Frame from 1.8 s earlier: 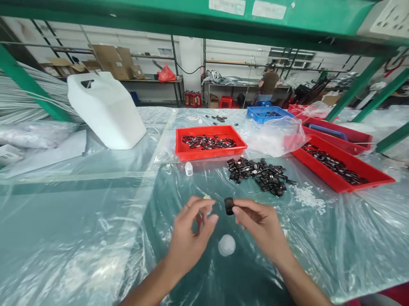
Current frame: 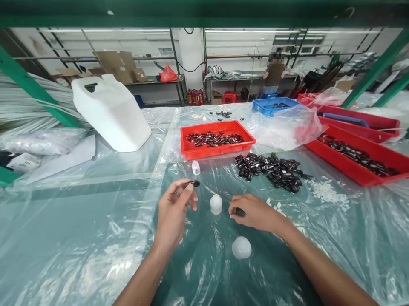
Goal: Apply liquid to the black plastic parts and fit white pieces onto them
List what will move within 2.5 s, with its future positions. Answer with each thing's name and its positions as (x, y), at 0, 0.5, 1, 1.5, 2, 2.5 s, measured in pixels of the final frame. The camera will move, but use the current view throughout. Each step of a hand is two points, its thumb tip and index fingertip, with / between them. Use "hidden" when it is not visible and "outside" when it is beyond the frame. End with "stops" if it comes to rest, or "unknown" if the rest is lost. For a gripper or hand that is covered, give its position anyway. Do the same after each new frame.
black plastic part: (190, 184) (202, 188) (166, 135) (186, 146) (191, 151) (203, 153)
small squeeze bottle with yellow nozzle: (216, 204) (217, 202) (274, 153) (274, 158) (282, 160) (291, 161)
left hand: (191, 184)/(192, 183) (202, 188)/(202, 184) (183, 141)/(179, 110) (197, 150)/(194, 132) (196, 161)/(209, 134) (207, 160)/(221, 137)
right hand: (226, 214)/(233, 214) (212, 207)/(211, 195) (264, 163)/(269, 126) (267, 165)/(263, 133) (272, 169)/(266, 136) (279, 170)/(273, 135)

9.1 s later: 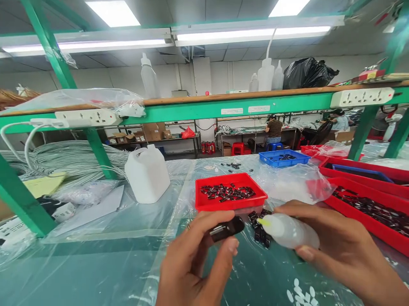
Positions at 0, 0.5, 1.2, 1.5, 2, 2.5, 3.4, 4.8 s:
black plastic part: (227, 229) (229, 232) (230, 234) (230, 235) (232, 236) (232, 237) (237, 242) (237, 242)
small squeeze bottle with yellow nozzle: (291, 232) (294, 230) (293, 230) (293, 232) (296, 232) stops
left hand: (229, 236)/(235, 219) (231, 237)/(236, 219) (230, 240)/(243, 222) (230, 241)/(241, 222) (230, 242)/(243, 223) (231, 243)/(242, 224) (232, 248)/(245, 229) (233, 249)/(245, 230)
right hand: (289, 239)/(281, 213) (290, 236)/(277, 214) (285, 238)/(273, 218) (285, 239)/(274, 220) (287, 238)/(276, 221) (287, 239)/(276, 220) (293, 247)/(280, 222) (292, 244)/(279, 222)

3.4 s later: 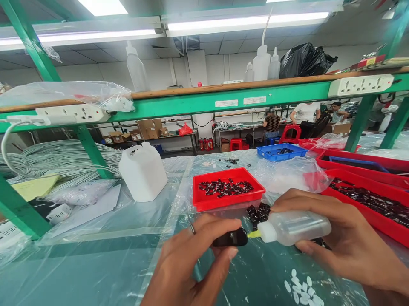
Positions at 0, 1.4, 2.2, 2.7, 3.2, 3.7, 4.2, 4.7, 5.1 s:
black plastic part: (230, 239) (231, 239) (219, 227) (225, 226) (222, 228) (223, 235) (234, 235) (230, 233) (225, 230)
small squeeze bottle with yellow nozzle: (295, 228) (295, 227) (244, 232) (238, 253) stops
left hand: (225, 245)/(238, 225) (226, 246)/(238, 226) (222, 235)/(229, 221) (228, 233)/(232, 216) (225, 234)/(232, 218) (225, 241)/(233, 223) (234, 244)/(237, 223) (234, 237)/(240, 222) (230, 232)/(236, 219)
right hand: (289, 242)/(275, 216) (288, 239)/(275, 216) (242, 239)/(242, 228) (244, 278)/(244, 268) (231, 302)/(237, 296) (257, 266)/(255, 276) (255, 223)/(253, 228) (253, 226)/(245, 226) (248, 229)/(235, 221)

